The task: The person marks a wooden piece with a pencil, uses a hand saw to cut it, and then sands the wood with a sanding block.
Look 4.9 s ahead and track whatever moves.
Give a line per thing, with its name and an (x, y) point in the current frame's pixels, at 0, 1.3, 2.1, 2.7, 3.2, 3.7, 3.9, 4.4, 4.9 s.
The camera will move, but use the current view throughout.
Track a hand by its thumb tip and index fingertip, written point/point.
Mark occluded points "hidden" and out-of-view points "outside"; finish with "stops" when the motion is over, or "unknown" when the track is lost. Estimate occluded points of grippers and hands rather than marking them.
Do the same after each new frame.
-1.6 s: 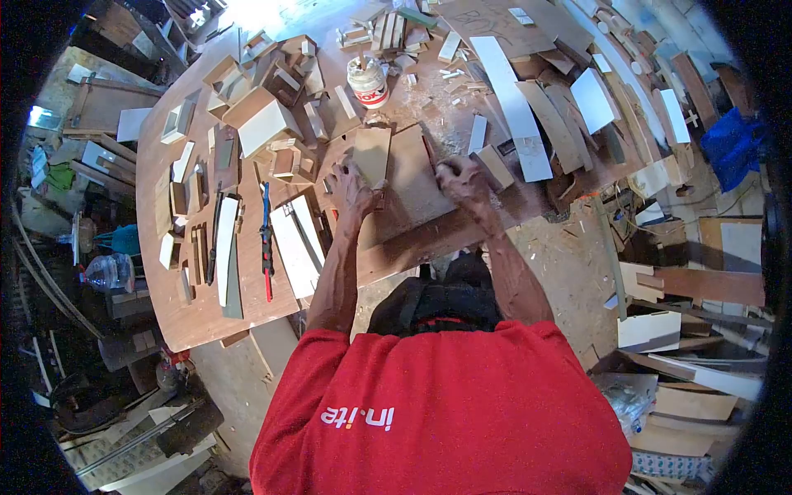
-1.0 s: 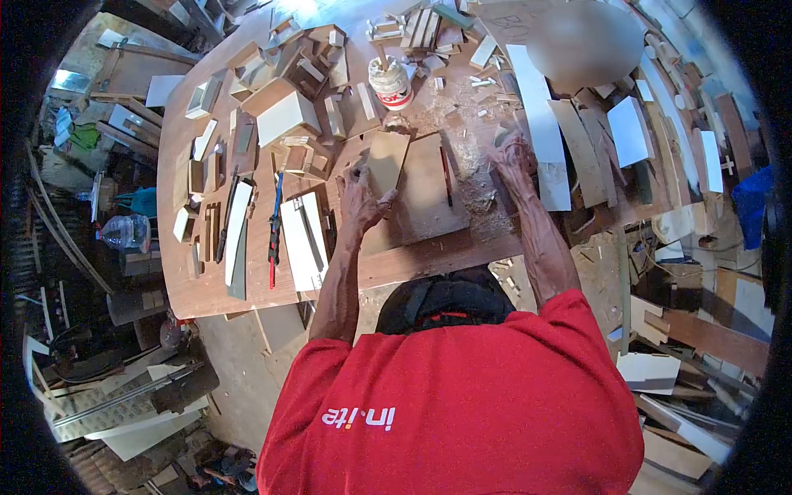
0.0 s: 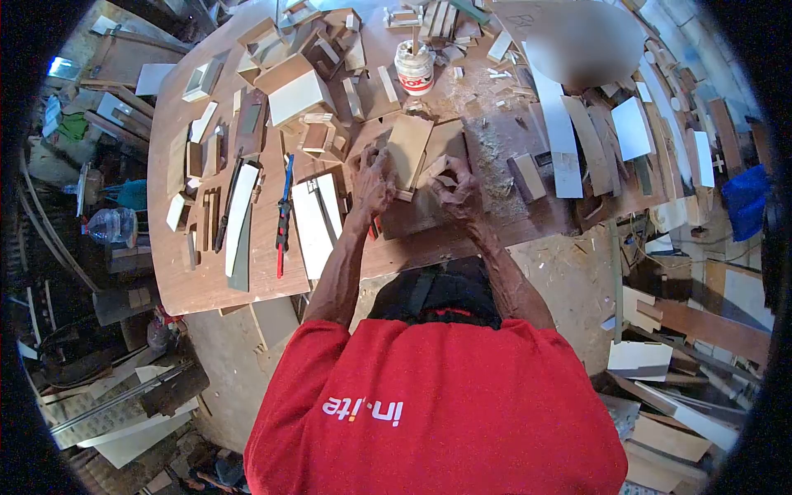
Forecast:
flat tan wooden panel: (408, 151) (408, 151) (408, 151) (407, 153) (408, 146) (420, 141) (440, 153) (458, 158) (457, 160)
red pencil: (471, 158) (471, 158) hidden hidden (467, 150) (487, 141) (504, 139) (512, 155) (497, 174)
small white-faced wood strip: (432, 172) (487, 134) (493, 145) stops
house-shaped wooden assembly: hidden hidden hidden hidden hidden (385, 162) (385, 162) (385, 162) (401, 171)
left hand: (393, 174)/(387, 149) (394, 175)/(388, 153) (390, 177)/(384, 152) (389, 177)/(385, 152) (412, 177)/(383, 136) (412, 157)/(398, 141) (427, 167)/(431, 158) (453, 173)/(434, 157) (385, 174)/(381, 180)
right hand: (432, 179)/(438, 165) (479, 142)/(490, 136) (420, 156)/(428, 150) (421, 156)/(428, 148) (461, 166)/(474, 150) (487, 155)/(491, 148) (502, 150)/(504, 151) (511, 167)/(515, 170) (488, 181)/(498, 186)

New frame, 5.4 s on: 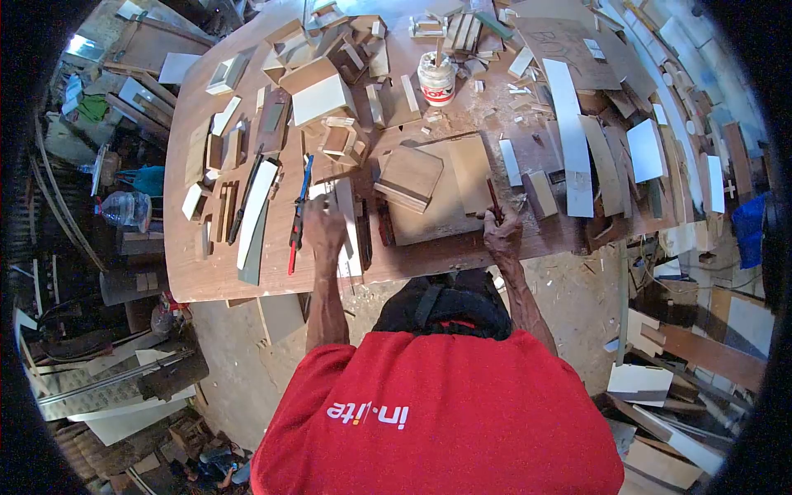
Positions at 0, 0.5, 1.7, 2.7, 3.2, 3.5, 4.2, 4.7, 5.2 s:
red pencil: (494, 199) (492, 204) (487, 212) (504, 255) (510, 238) stops
metal ruler: (340, 226) (340, 226) (339, 211) (483, 205) (491, 200) stops
left hand: (332, 204)/(325, 198) (317, 211)/(312, 207) (345, 232)/(326, 223) (485, 211)/(483, 216) (480, 201)/(476, 164) stops
right hand: (489, 211)/(487, 212) (481, 215)/(482, 217) (476, 223)/(476, 226) (493, 256)/(491, 260) (501, 244)/(501, 252) stops

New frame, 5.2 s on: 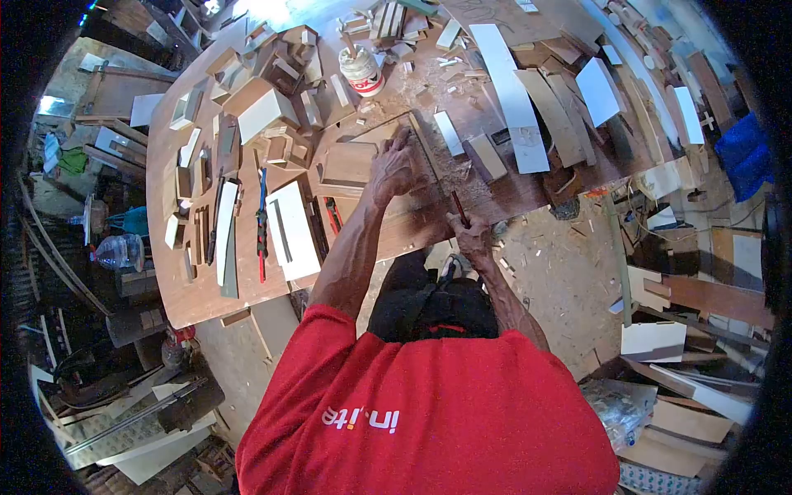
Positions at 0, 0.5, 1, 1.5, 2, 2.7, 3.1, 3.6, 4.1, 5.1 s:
red pencil: (459, 208) (459, 208) (460, 208) (462, 209) (461, 210) (461, 209) (460, 209) (460, 210) (461, 210) (480, 155)
right hand: (448, 214)/(454, 225) (449, 214)/(454, 225) (449, 215)/(454, 224) (451, 216)/(456, 226) (451, 216)/(455, 222) (452, 217)/(454, 224) (452, 218)/(454, 224) (450, 218)/(454, 223) (451, 218)/(455, 223) (467, 149)/(464, 155)

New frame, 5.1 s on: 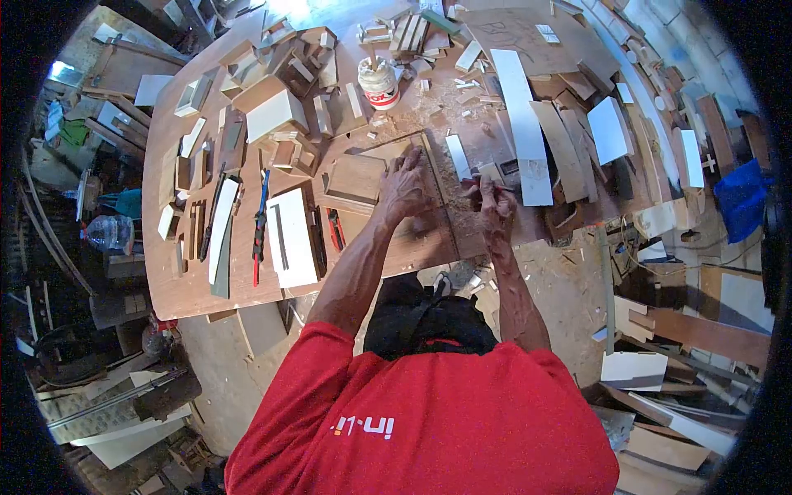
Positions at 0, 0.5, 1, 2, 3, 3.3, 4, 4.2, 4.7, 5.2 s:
red pencil: (490, 186) (460, 172) (463, 187) (446, 132) (445, 149) (459, 184) (473, 228) (470, 228) (448, 241) (405, 205)
metal ruler: (441, 194) (438, 194) (438, 194) (436, 192) (436, 192) (438, 194) (441, 195) (438, 197) (406, 210) (366, 204)
left hand: (425, 203)/(423, 160) (426, 202)/(425, 167) (423, 198)/(425, 163) (427, 200)/(422, 162) (427, 196)/(427, 160) (423, 189)/(424, 166) (428, 201)/(425, 163) (425, 203)/(423, 163) (410, 176)/(392, 164) (358, 179)/(356, 172)
right hand: (478, 178)/(474, 184) (452, 168)/(453, 168) (455, 183)/(453, 184) (436, 136)/(437, 129) (438, 145)/(436, 145) (452, 181)/(449, 178) (462, 220)/(461, 213) (453, 237)/(461, 228) (430, 252)/(440, 244) (399, 215)/(397, 196)

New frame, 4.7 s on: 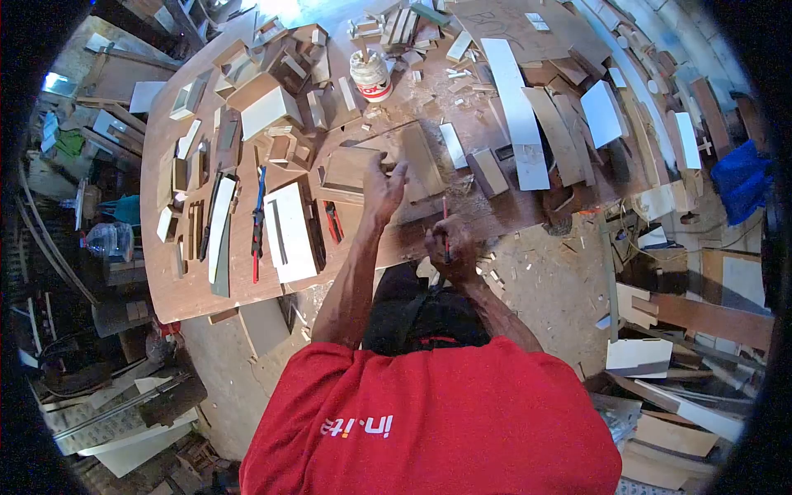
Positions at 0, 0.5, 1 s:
red pencil: (445, 226) (401, 194) (384, 184)
metal ruler: (402, 198) (362, 195) (355, 195)
left hand: (405, 163)/(387, 153) (354, 170)/(351, 164) (353, 174)/(344, 171)
right hand: (428, 239)/(437, 230) (396, 204)/(393, 185) (377, 207)/(383, 182)

